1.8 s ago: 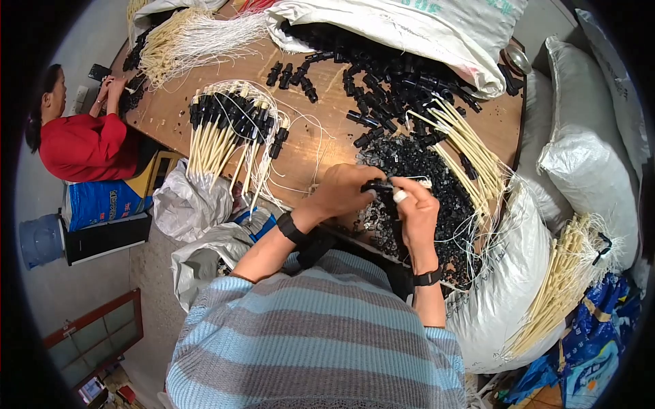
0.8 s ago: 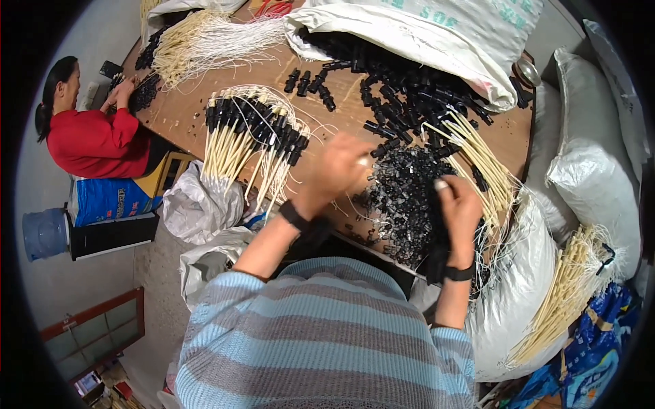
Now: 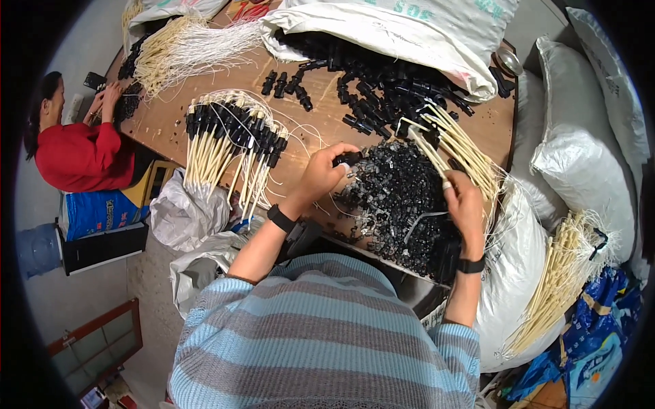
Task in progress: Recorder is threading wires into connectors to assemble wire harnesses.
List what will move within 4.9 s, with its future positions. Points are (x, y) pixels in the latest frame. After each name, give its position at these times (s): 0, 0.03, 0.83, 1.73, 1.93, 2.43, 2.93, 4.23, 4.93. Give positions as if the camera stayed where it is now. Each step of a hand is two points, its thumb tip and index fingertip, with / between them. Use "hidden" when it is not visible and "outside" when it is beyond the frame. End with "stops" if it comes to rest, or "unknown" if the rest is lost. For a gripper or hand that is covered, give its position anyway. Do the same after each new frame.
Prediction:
black plastic connector: (347, 158) (346, 160) hidden (356, 181) (356, 184) (362, 190) (362, 187) (362, 199) (380, 196)
cream sleeved wire: (432, 156) (425, 160) (397, 202) (379, 168) (380, 172) (380, 187) (373, 192) hidden (347, 191)
left hand: (342, 165)/(352, 152) (343, 166)/(355, 153) (363, 196)/(385, 190) (356, 185)/(363, 182) (349, 190)/(359, 178) (347, 192)/(365, 178) (359, 196)/(373, 180) (358, 205)/(365, 198) (336, 150)/(346, 137)
right hand: (448, 185)/(448, 175) (441, 188)/(441, 177) (401, 208)/(408, 175) (361, 213)/(368, 201) (376, 203)/(378, 195) (378, 196)/(377, 189) (378, 196)/(378, 190) (377, 199)/(375, 194) (389, 194)/(386, 195)

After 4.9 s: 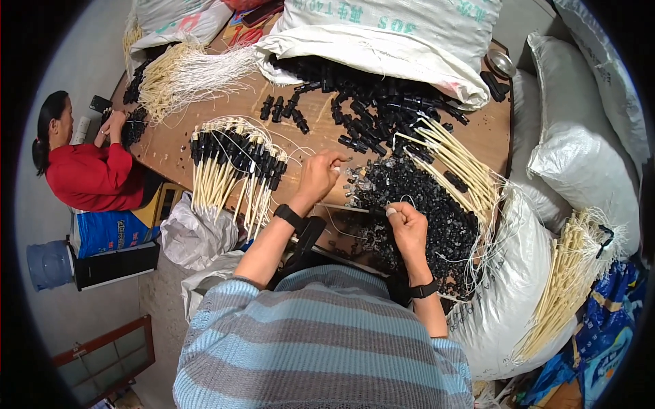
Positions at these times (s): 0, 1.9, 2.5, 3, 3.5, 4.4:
black plastic connector: (380, 212) (369, 209) (362, 203) (276, 174) (276, 174) hidden
cream sleeved wire: (348, 209) (309, 201) (289, 204) (259, 208) (259, 208) hidden
black plastic connector: (352, 144) (352, 144) (352, 144) (352, 144) (350, 158) (300, 182)
left hand: (335, 170)/(344, 156) (363, 215)/(378, 200) (341, 207)/(349, 195) (323, 166)/(330, 146) (340, 164)/(349, 149) (301, 191)/(306, 173)
right hand: (388, 210)/(384, 210) (390, 223)/(387, 207) (369, 213)/(373, 206) (419, 195)/(423, 191) (462, 202)/(462, 197) (421, 200)/(422, 193)

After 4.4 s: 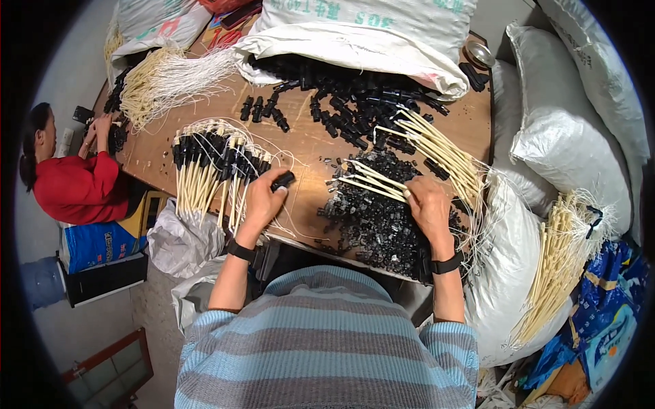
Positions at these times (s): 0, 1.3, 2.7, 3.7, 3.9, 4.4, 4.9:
black plastic connector: (283, 181) (319, 188) (331, 200) (335, 211) (333, 212) (349, 220) (348, 214)
cream sleeved wire: (370, 188) (349, 196) (350, 186) (284, 217) (282, 218) (323, 219) (303, 212)
left hand: (284, 190)/(288, 172) (324, 194)/(323, 184) (331, 209)/(335, 195) (333, 217)/(341, 207) (333, 217)/(337, 209) (325, 187)/(331, 174) (362, 223)/(373, 213)
right hand: (404, 191)/(405, 184) (379, 216)/(374, 205) (352, 217)/(353, 211) (351, 217)/(353, 213) (350, 220)/(351, 215) (361, 218)/(357, 214) (361, 212)/(354, 204)

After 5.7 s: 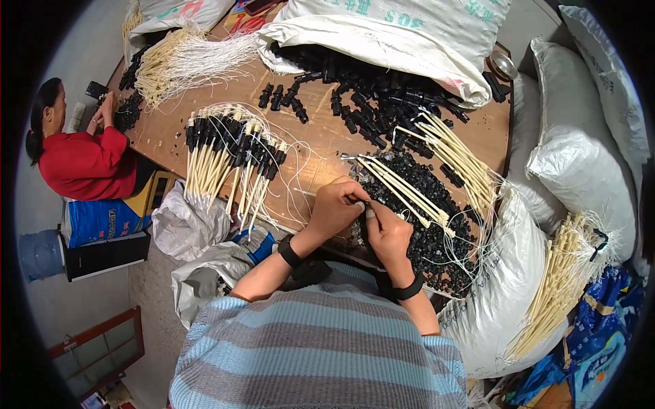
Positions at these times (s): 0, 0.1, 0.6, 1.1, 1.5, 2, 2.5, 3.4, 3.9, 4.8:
black plastic connector: (360, 201) (361, 201) (360, 211) (369, 209) (265, 149) hidden hidden hidden hidden hidden
cream sleeved wire: (309, 194) (307, 194) (303, 191) (297, 194) (234, 195) hidden hidden hidden hidden hidden
black plastic connector: hidden hidden hidden hidden hidden (343, 121) (337, 161) (355, 191) (362, 201) (361, 208)
cream sleeved wire: (396, 193) (396, 193) (396, 193) (396, 193) (396, 193) (396, 179) (381, 187) (376, 181) (379, 198) hidden
left hand: (357, 204)/(365, 198) (354, 201)/(360, 196) (351, 216)/(369, 203) (350, 210)/(362, 201) (272, 156)/(268, 136) (340, 132)/(338, 123) (330, 169)/(345, 154) (355, 201)/(359, 188) (347, 206)/(364, 190) (356, 204)/(364, 200)
right hand: (371, 209)/(371, 201) (370, 211)/(372, 203) (381, 218)/(373, 205) (362, 215)/(372, 207) (362, 214)/(365, 197) (423, 205)/(426, 200) (404, 214)/(405, 207) (368, 213)/(371, 205) (378, 209)/(375, 204) (370, 213)/(367, 206)

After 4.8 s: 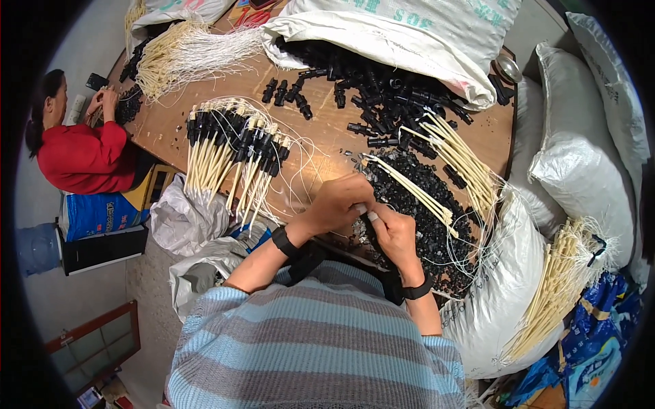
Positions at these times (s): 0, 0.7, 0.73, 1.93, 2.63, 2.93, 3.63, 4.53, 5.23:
black plastic connector: (363, 208) hidden hidden (367, 203) (281, 153) hidden hidden hidden hidden
cream sleeved wire: hidden (321, 193) (320, 195) (299, 193) (240, 195) hidden hidden hidden hidden
black plastic connector: (361, 130) (361, 130) (361, 130) (361, 130) (361, 130) (361, 129) (348, 184) (360, 190) (370, 204)
cream sleeved wire: (414, 191) (414, 191) (414, 191) (414, 191) (414, 191) (400, 186) (369, 202) (380, 183) (305, 200)
left hand: (359, 203)/(367, 199) (384, 209)/(393, 205) (383, 208)/(393, 203) (363, 207)/(377, 195) (288, 151)/(284, 128) (356, 138)/(365, 118) (344, 182)/(357, 175) (360, 202)/(368, 186) (354, 208)/(371, 195)
right hand: (372, 212)/(369, 205) (385, 201)/(381, 202) (385, 202)/(380, 202) (384, 212)/(382, 203) (386, 202)/(393, 187) (427, 210)/(430, 207) (390, 217)/(388, 205) (370, 218)/(375, 208) (378, 213)/(378, 204)

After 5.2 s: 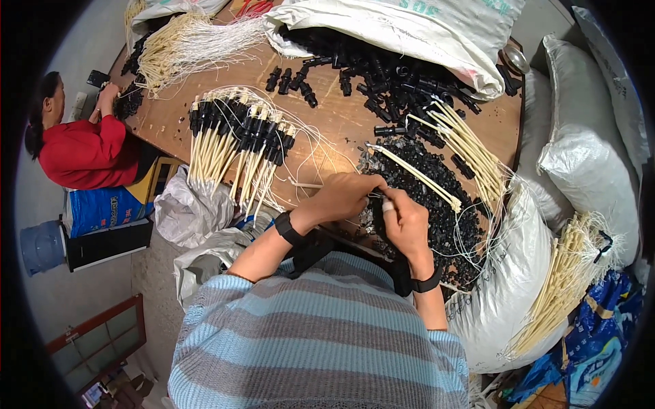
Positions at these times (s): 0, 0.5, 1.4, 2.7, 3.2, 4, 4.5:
cream sleeved wire: (310, 186) (309, 188) (357, 190) (317, 178) (309, 178) hidden hidden
black plastic connector: (389, 131) (389, 131) (389, 131) (389, 131) (389, 131) (389, 131) (377, 143)
cream sleeved wire: (421, 176) (421, 176) (421, 176) (421, 176) (421, 176) (394, 159) (424, 151)
left hand: (360, 196)/(378, 183) (368, 195)/(375, 190) (357, 154)/(362, 145) (380, 187)/(392, 173) (372, 198)/(382, 190) (334, 135)/(342, 117) (366, 133)/(381, 129)
right hand: (386, 201)/(385, 192) (384, 200)/(383, 192) (396, 200)/(394, 197) (396, 198)/(399, 193) (391, 199)/(394, 192) (419, 187)/(422, 178) (442, 187)/(445, 179)

